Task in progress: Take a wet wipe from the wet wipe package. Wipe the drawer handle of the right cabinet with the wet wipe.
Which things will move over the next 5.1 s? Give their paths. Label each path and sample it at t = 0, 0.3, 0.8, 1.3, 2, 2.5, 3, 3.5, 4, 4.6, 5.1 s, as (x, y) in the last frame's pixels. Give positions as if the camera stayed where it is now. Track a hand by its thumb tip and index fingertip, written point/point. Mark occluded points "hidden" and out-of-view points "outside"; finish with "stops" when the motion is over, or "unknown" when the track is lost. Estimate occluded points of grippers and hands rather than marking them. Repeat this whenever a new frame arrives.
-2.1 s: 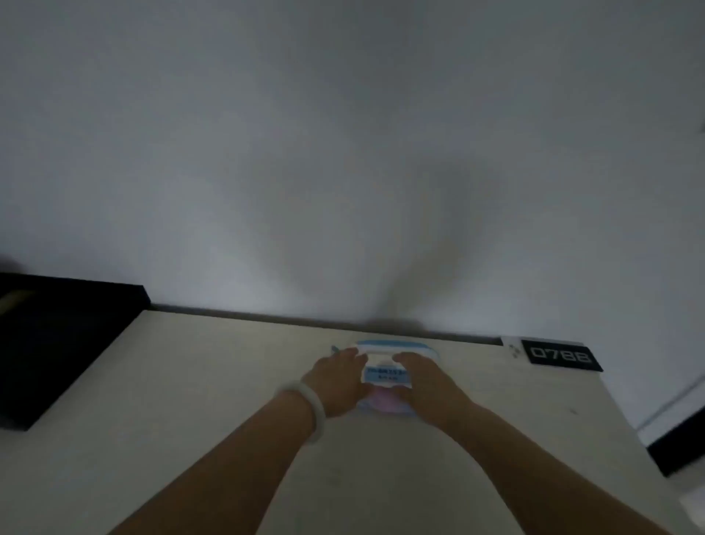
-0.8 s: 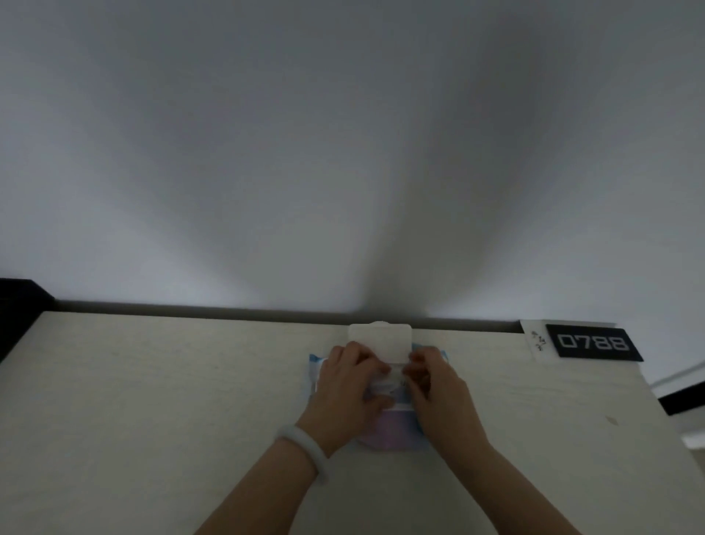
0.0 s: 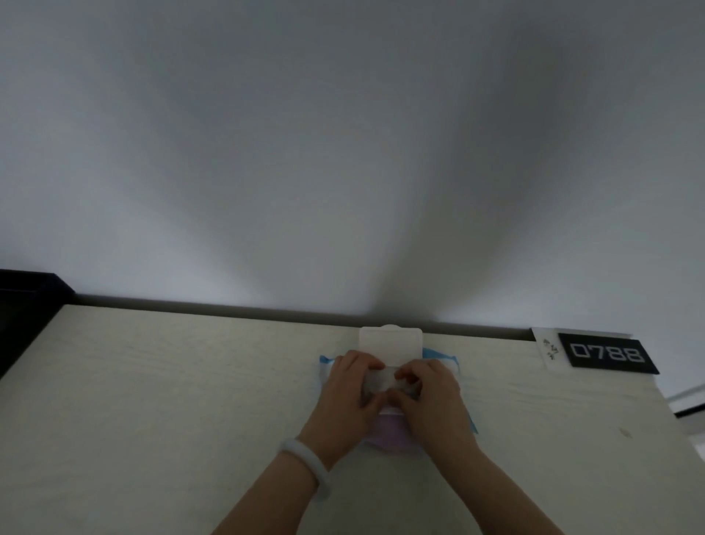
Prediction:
white wet wipe: hidden (399, 381) (448, 370) (420, 387) (426, 420) (442, 407) (442, 418) (426, 387) (468, 442) outside outside
left hand: (388, 393)/(383, 372) (397, 395)/(384, 375) (400, 396)/(385, 376) (396, 396)/(383, 376) (392, 404)/(393, 389) (369, 366)/(366, 333) (384, 383)/(375, 375) (387, 402)/(379, 382) (464, 446)/(450, 395) outside outside
right hand: (388, 395)/(394, 379) (408, 378)/(412, 382) (495, 336)/(496, 342) (425, 399)/(432, 376) (427, 395)/(405, 394) (435, 363)/(424, 323) (426, 376)/(415, 380) (398, 398)/(422, 386) (454, 429)/(457, 414) outside outside

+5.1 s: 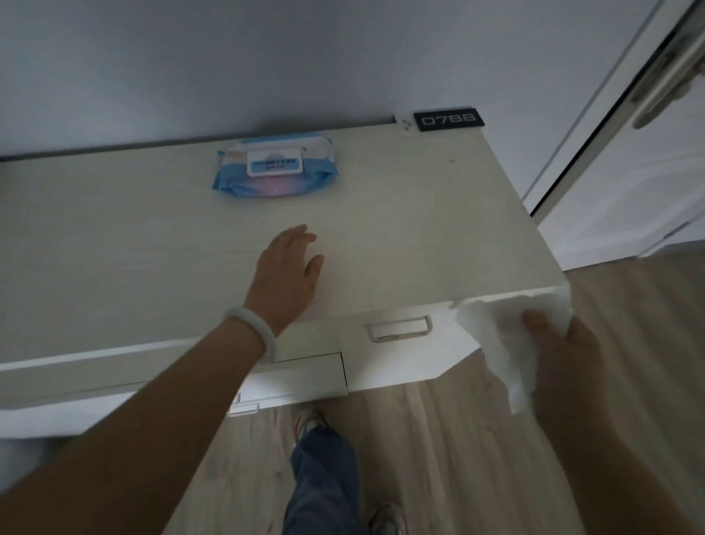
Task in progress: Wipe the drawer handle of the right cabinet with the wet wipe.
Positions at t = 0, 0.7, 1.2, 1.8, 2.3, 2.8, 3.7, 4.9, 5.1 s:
white wet wipe: (510, 336) (460, 335) (396, 335) (388, 331) (390, 332) (382, 330) (377, 327) (404, 337) (397, 341)
left hand: (315, 255)/(311, 236) (322, 271)/(311, 240) stops
right hand: (527, 316)/(512, 321) (472, 331)/(473, 331) (399, 340)/(395, 327) (367, 333)/(376, 331) (366, 335)/(372, 337) (375, 324)/(375, 337) (365, 325)/(371, 334) (410, 335)/(406, 331) (405, 339)/(401, 334)

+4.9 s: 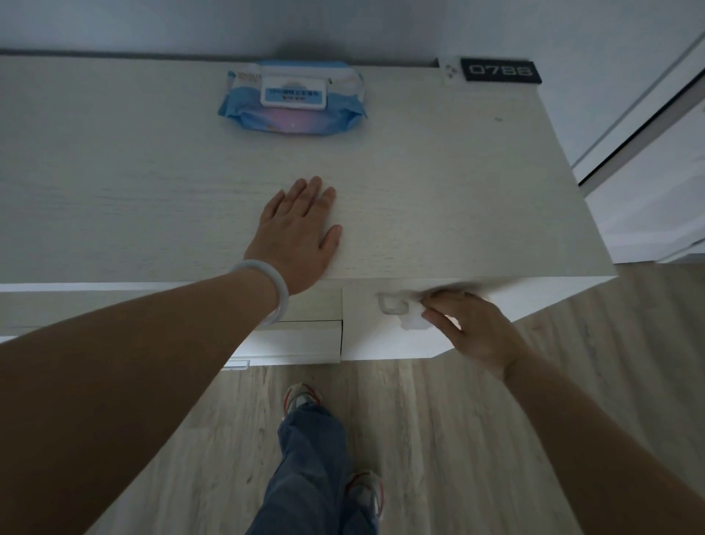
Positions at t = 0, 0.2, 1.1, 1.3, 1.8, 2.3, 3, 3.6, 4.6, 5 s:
white wet wipe: (419, 312) (410, 315) (394, 298) (381, 301) (399, 307) (411, 314) (416, 311) (414, 319) (404, 317) (380, 312)
right hand: (428, 310)/(421, 306) (419, 315)/(415, 309) (385, 295)/(380, 305) (390, 290)/(379, 309) (412, 308)/(407, 312) (413, 313)/(408, 311) (442, 322)/(431, 299) (463, 339)/(454, 293) (443, 306)/(431, 307) (399, 306)/(391, 306)

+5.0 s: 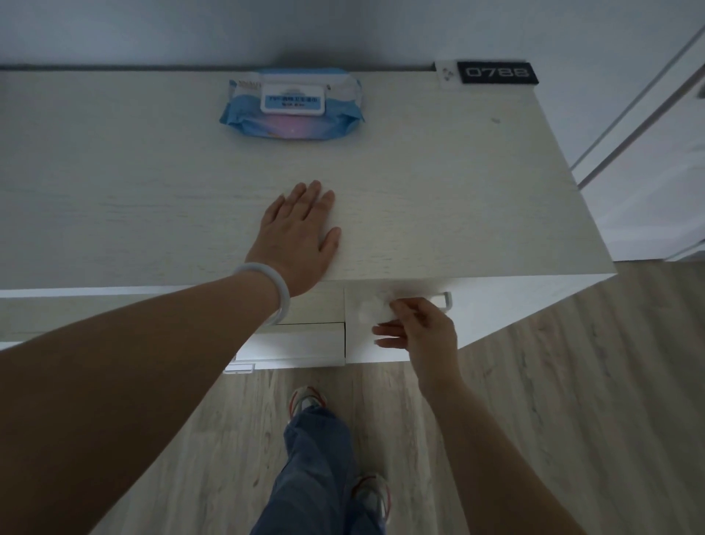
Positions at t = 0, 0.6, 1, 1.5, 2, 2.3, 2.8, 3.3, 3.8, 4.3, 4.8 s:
white wet wipe: (380, 313) (382, 311) (371, 312) (409, 311) (391, 313) (356, 314) (370, 312) (370, 317) (408, 327) (420, 315) (364, 323)
right hand: (399, 306)/(391, 307) (399, 304)/(389, 308) (389, 299)/(379, 305) (421, 304)/(414, 310) (390, 311)/(389, 315) (370, 299)/(365, 308) (384, 294)/(368, 310) (379, 305)/(374, 311) (416, 309)/(409, 310) (432, 304)/(426, 302) (380, 305)/(376, 301)

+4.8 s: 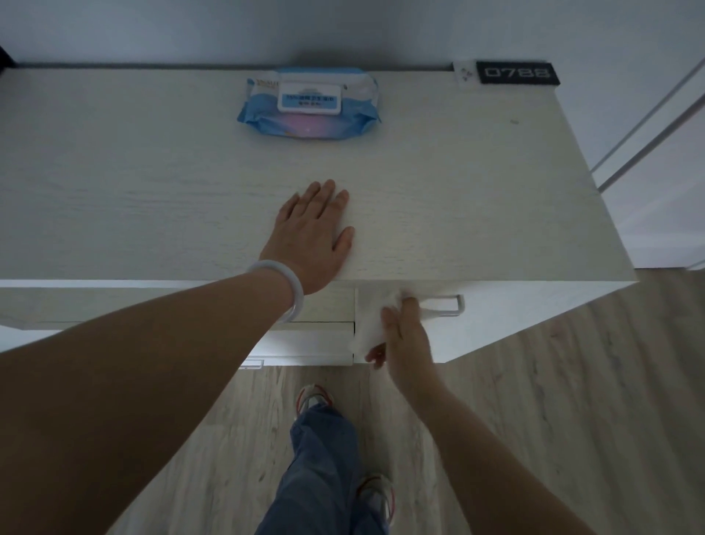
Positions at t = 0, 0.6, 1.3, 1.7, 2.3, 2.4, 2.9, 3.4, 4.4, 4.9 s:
white wet wipe: (374, 323) (383, 315) (417, 313) (432, 311) (427, 312) (412, 313) (407, 308) (397, 310) (378, 314) (486, 326)
right hand: (391, 306)/(387, 302) (388, 299)/(380, 306) (436, 297)/(424, 309) (440, 299)/(433, 298) (443, 298)/(430, 303) (423, 299)/(411, 303) (423, 294)/(407, 314) (404, 303)/(403, 299) (384, 304)/(390, 294) (509, 322)/(501, 327)

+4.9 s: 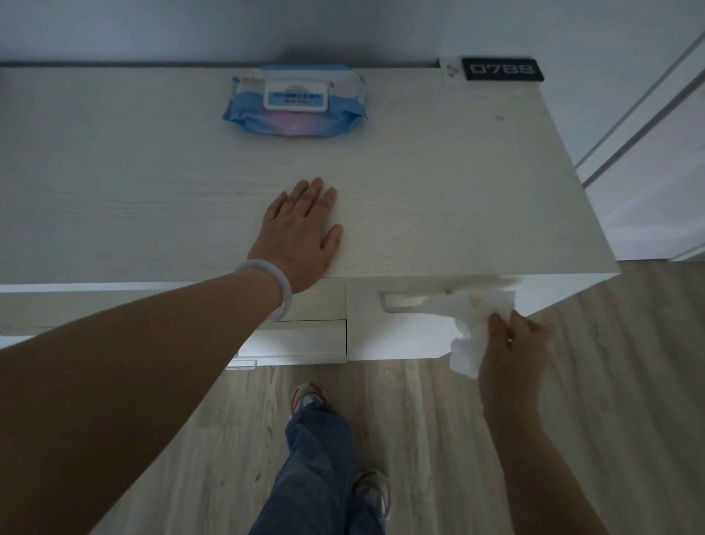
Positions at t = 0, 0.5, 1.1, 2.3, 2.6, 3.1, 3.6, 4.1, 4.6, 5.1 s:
white wet wipe: (474, 320) (521, 318) (421, 312) (435, 310) (409, 311) (444, 307) (444, 310) (441, 307) (452, 305) (439, 312)
right hand: (496, 316)/(489, 321) (552, 330)/(559, 323) (448, 294)/(437, 288) (467, 311)/(449, 295) (447, 312)/(421, 298) (445, 306)/(439, 302) (451, 302)/(443, 297) (445, 304)/(439, 299) (454, 292)/(451, 299) (442, 303)/(438, 303)

